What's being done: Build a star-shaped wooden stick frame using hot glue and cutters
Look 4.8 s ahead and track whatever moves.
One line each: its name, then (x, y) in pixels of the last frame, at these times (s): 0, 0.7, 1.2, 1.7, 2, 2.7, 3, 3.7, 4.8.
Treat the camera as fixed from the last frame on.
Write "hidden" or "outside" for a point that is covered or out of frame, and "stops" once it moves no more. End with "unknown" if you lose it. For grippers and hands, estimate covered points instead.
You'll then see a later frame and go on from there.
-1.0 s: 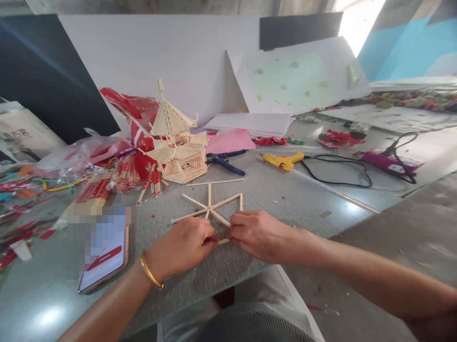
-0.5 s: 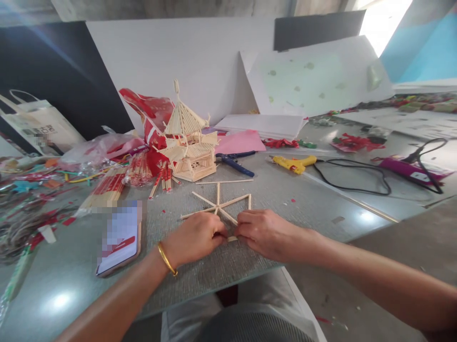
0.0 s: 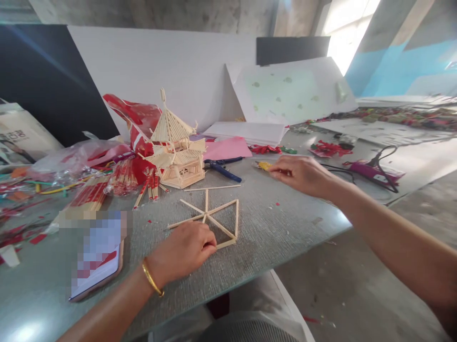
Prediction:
yellow hot glue gun: (268, 167) (275, 159) (279, 154) (261, 229) (258, 234) (257, 239) (258, 239) hidden (209, 281)

